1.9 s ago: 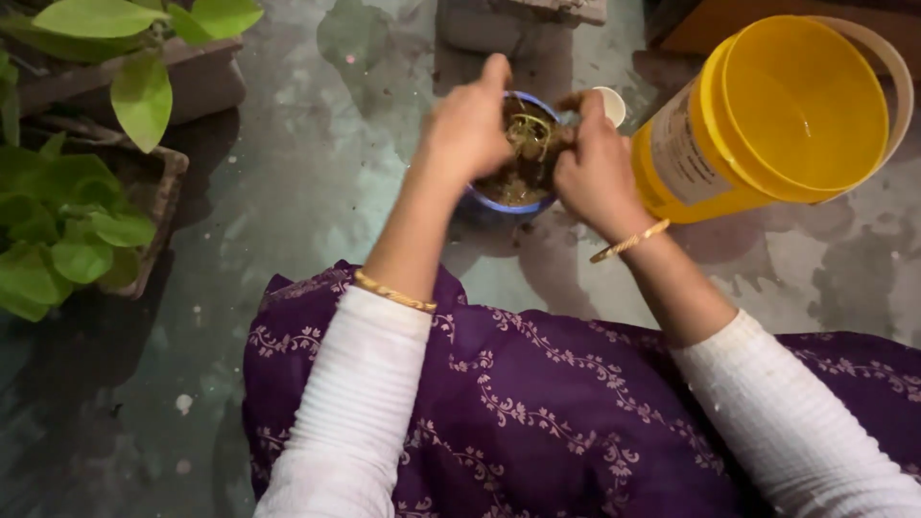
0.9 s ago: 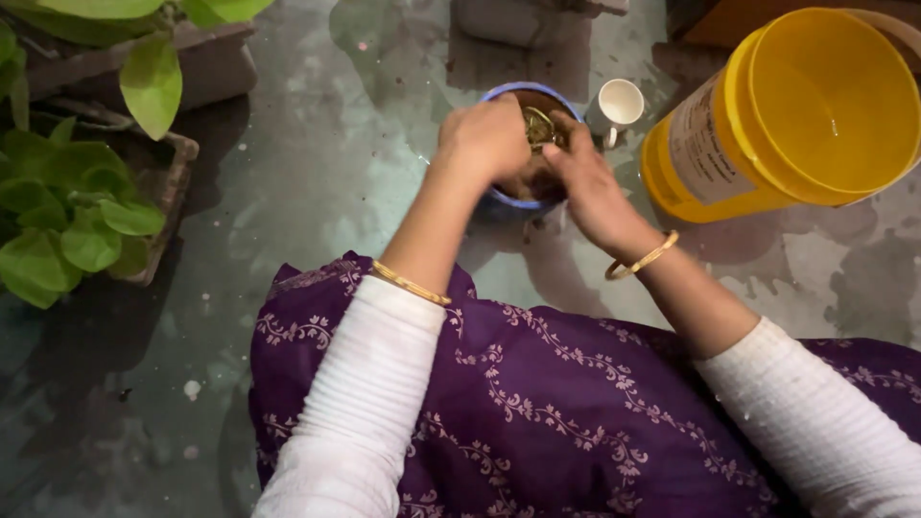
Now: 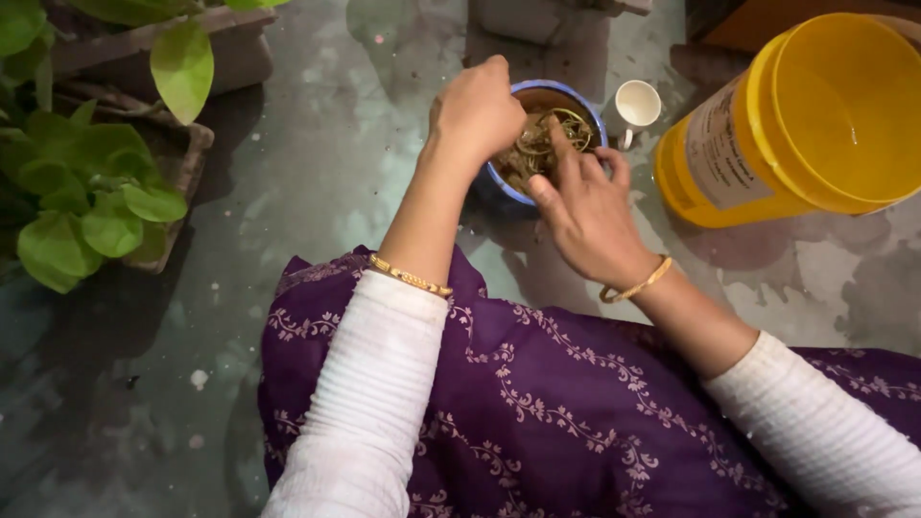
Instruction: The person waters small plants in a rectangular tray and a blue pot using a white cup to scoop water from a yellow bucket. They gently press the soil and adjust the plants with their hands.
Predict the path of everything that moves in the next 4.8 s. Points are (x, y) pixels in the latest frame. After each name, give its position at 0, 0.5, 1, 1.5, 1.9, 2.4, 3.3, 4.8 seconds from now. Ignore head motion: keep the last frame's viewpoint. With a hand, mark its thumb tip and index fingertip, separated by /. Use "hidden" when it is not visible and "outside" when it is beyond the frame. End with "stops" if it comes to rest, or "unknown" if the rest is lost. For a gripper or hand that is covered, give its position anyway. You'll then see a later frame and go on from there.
round blue pot: (544, 144) (537, 145) (546, 146) (549, 147) (543, 145) (555, 142) (569, 100) (569, 100)
bunch of thin green sprigs: (554, 134) (541, 134) (568, 124) (565, 121) (554, 120) (543, 160) (517, 102) (548, 119)
left hand: (502, 95)/(499, 81) (490, 90)/(500, 88) (490, 96)/(498, 93) (495, 104)/(501, 98) (497, 105)/(505, 89) (518, 165)/(542, 147) (549, 164)/(522, 140) (529, 173)/(527, 117)
right hand: (539, 187)/(557, 126) (533, 161)/(554, 107) (510, 159)/(533, 99) (509, 151)/(533, 90) (540, 183)/(532, 132) (574, 132)/(570, 116) (531, 91)/(529, 79) (574, 33)/(567, 55)

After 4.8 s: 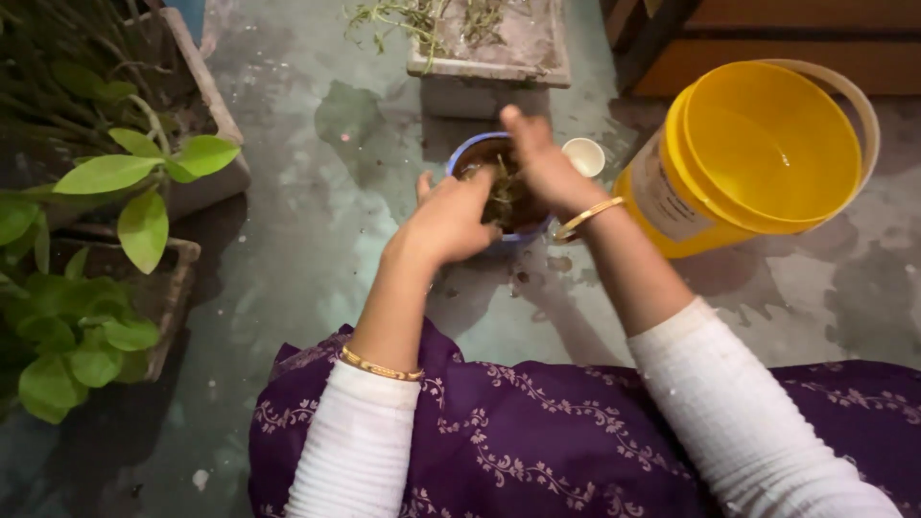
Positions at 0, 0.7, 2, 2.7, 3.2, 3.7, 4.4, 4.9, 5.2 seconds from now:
white cup: (581, 158) (581, 158) (581, 158) (579, 158) (578, 158) (559, 132) (754, 130) (732, 150) (722, 159)
left hand: (495, 237)/(485, 187) (467, 178)/(477, 165) (484, 200)/(491, 154) (486, 211)/(484, 168) (504, 220)/(520, 175) (496, 198)/(508, 149) (481, 189)/(486, 145) (494, 202)/(506, 163) (492, 203)/(499, 151)
right hand: (512, 113)/(514, 125) (539, 106)/(539, 109) (499, 135)/(523, 112) (559, 124)/(557, 118) (560, 188)/(577, 175) (565, 168)/(563, 148) (740, 129)/(771, 104) (689, 183)/(681, 164) (708, 180)/(726, 133)

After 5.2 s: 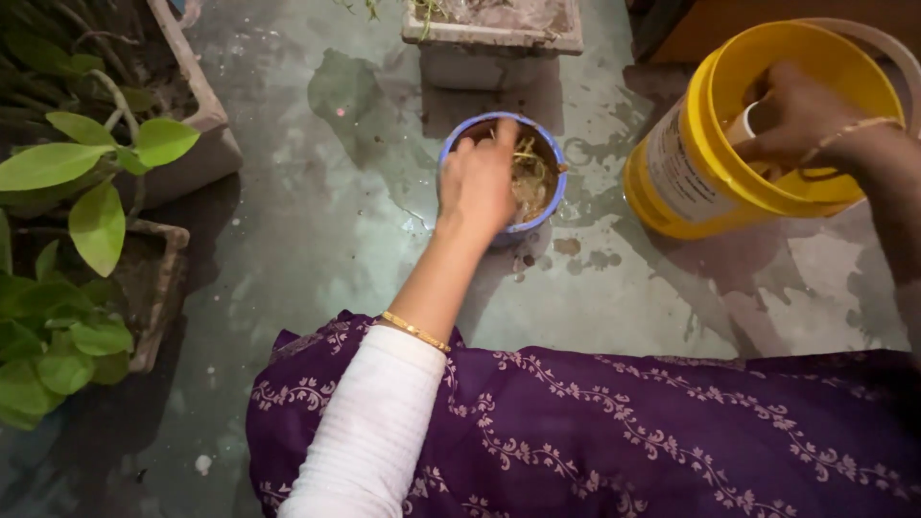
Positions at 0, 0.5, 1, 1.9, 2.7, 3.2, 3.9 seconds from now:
white cup: (748, 132) (656, 94) (705, 108) (763, 124) (764, 123) (761, 29) (558, 131)
bunch of thin green sprigs: (525, 163) (514, 156) (518, 158) (524, 161) (534, 169) (511, 161) (505, 160)
left hand: (498, 181)/(506, 125) (485, 166)/(498, 129) (523, 165)/(511, 137) (489, 180)/(497, 152) (513, 186)/(517, 157) (468, 178)/(472, 139) (478, 186)/(480, 134)
right hand: (731, 156)/(754, 104) (633, 157)/(646, 62) (524, 145)/(501, 123) (737, 156)/(775, 94) (749, 151)/(765, 96) (709, 97)/(739, 3) (546, 164)/(570, 83)

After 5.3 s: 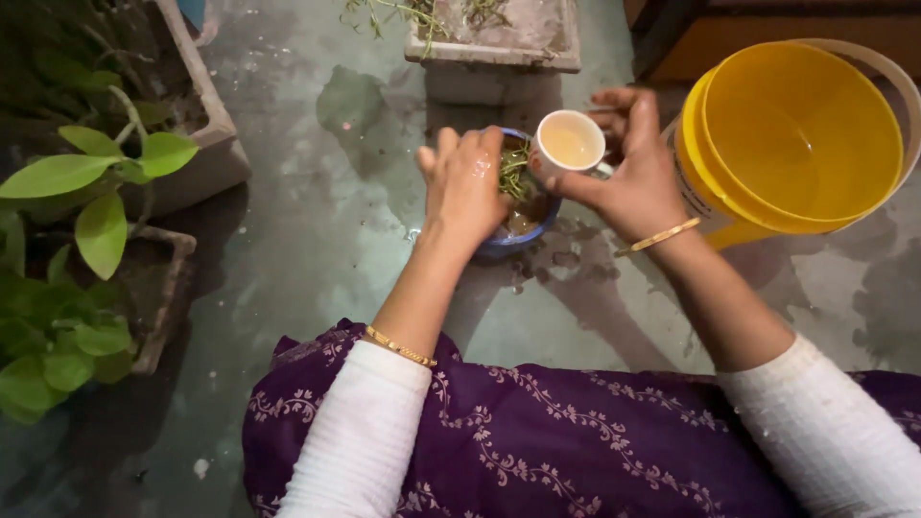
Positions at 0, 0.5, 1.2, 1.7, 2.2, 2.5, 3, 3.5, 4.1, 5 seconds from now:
white cup: (568, 147) (575, 144) (545, 163) (558, 136) (513, 173) (569, 149) (582, 177) (570, 191) stops
bunch of thin green sprigs: (514, 170) (522, 175) (511, 177) (475, 174) (477, 168) (487, 160) stops
left hand: (505, 201)/(500, 144) (494, 182)/(508, 156) (503, 188)/(502, 160) (467, 170)/(452, 135) (462, 193)/(462, 172) (491, 206)/(473, 157) (507, 222)/(473, 162) (459, 160)/(451, 151) (450, 163)/(443, 148) (452, 163)/(445, 155)
right hand: (549, 178)/(602, 99) (560, 178)/(607, 91) (552, 197)/(558, 122) (544, 173)/(593, 90) (518, 208)/(522, 136) (553, 170)/(597, 105) (566, 180)/(600, 140) (591, 170)/(581, 139) (485, 207)/(477, 176) (465, 193)/(467, 165)

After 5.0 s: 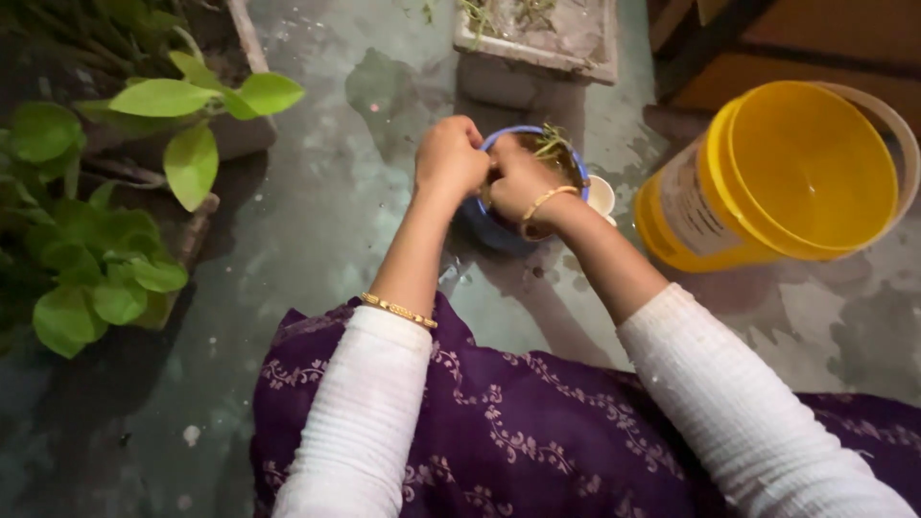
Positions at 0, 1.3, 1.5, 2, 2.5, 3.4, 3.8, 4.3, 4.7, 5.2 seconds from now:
round blue pot: (528, 187) (524, 182) (524, 182) (524, 179) (527, 188) (527, 188) (527, 188) (527, 188) (528, 184) (486, 161)
bunch of thin green sprigs: (551, 147) (551, 147) (551, 147) (551, 147) (554, 165) (532, 151) (558, 162) (553, 145) (533, 115) (533, 115)
left hand: (481, 155)/(475, 146) (471, 165)/(474, 146) (470, 165)/(474, 149) (471, 157)/(469, 140) (520, 195)/(536, 148) (514, 158)/(515, 143) (512, 169)/(516, 142) (503, 140)/(503, 133) (476, 164)/(456, 137) (422, 135)/(418, 128)
right hand: (492, 185)/(495, 159) (475, 158)/(490, 146) (465, 166)/(478, 156) (502, 181)/(487, 161) (548, 159)/(567, 139) (510, 132)/(546, 105) (547, 154)/(565, 93) (583, 138)/(598, 122) (577, 191)/(586, 172) (522, 191)/(528, 184)

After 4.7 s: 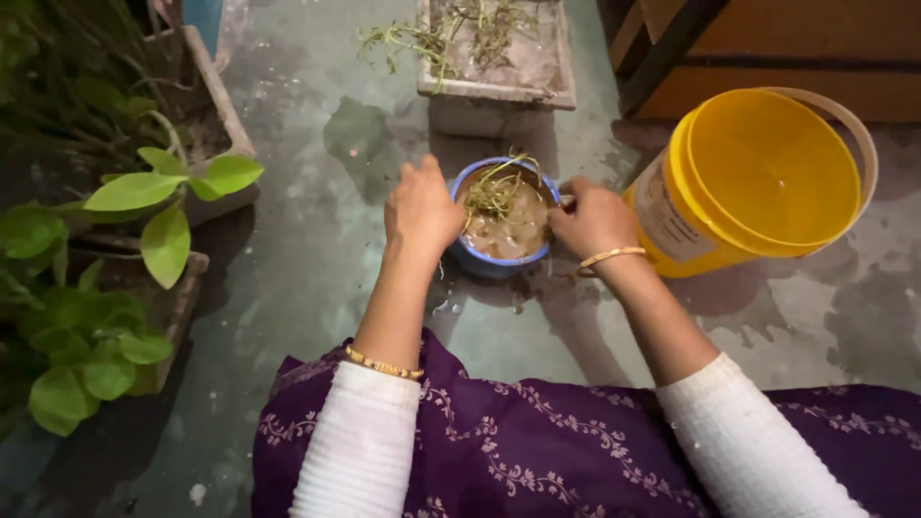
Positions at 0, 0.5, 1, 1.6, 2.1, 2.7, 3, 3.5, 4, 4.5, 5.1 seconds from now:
round blue pot: (504, 214) (457, 201) (381, 146) (618, 85) stops
rectangular planter with tall leafy plant: (127, 319) (127, 319) (127, 319) (127, 319) (339, 239) (362, 260) (410, 263) (491, 248) (542, 217) (526, 227) (574, 243)
left hand: (455, 197)/(433, 174) (400, 175)/(396, 169) (358, 164)/(335, 156) (348, 180)/(341, 168) (308, 304)/(289, 288) (286, 267)/(293, 251) (298, 253)/(312, 239) (416, 239)/(418, 244) (464, 199)/(461, 191) (443, 191)/(423, 183) (517, 257)/(507, 230)
right hand: (555, 213)/(562, 194) (503, 218)/(509, 210) (440, 169)/(453, 166) (409, 159)/(419, 172) (348, 205)/(347, 186) (417, 249)/(421, 251) (460, 267)/(456, 269) (526, 246)/(528, 242) (527, 200)/(513, 170) (534, 229)/(514, 211) (515, 221)/(501, 205)

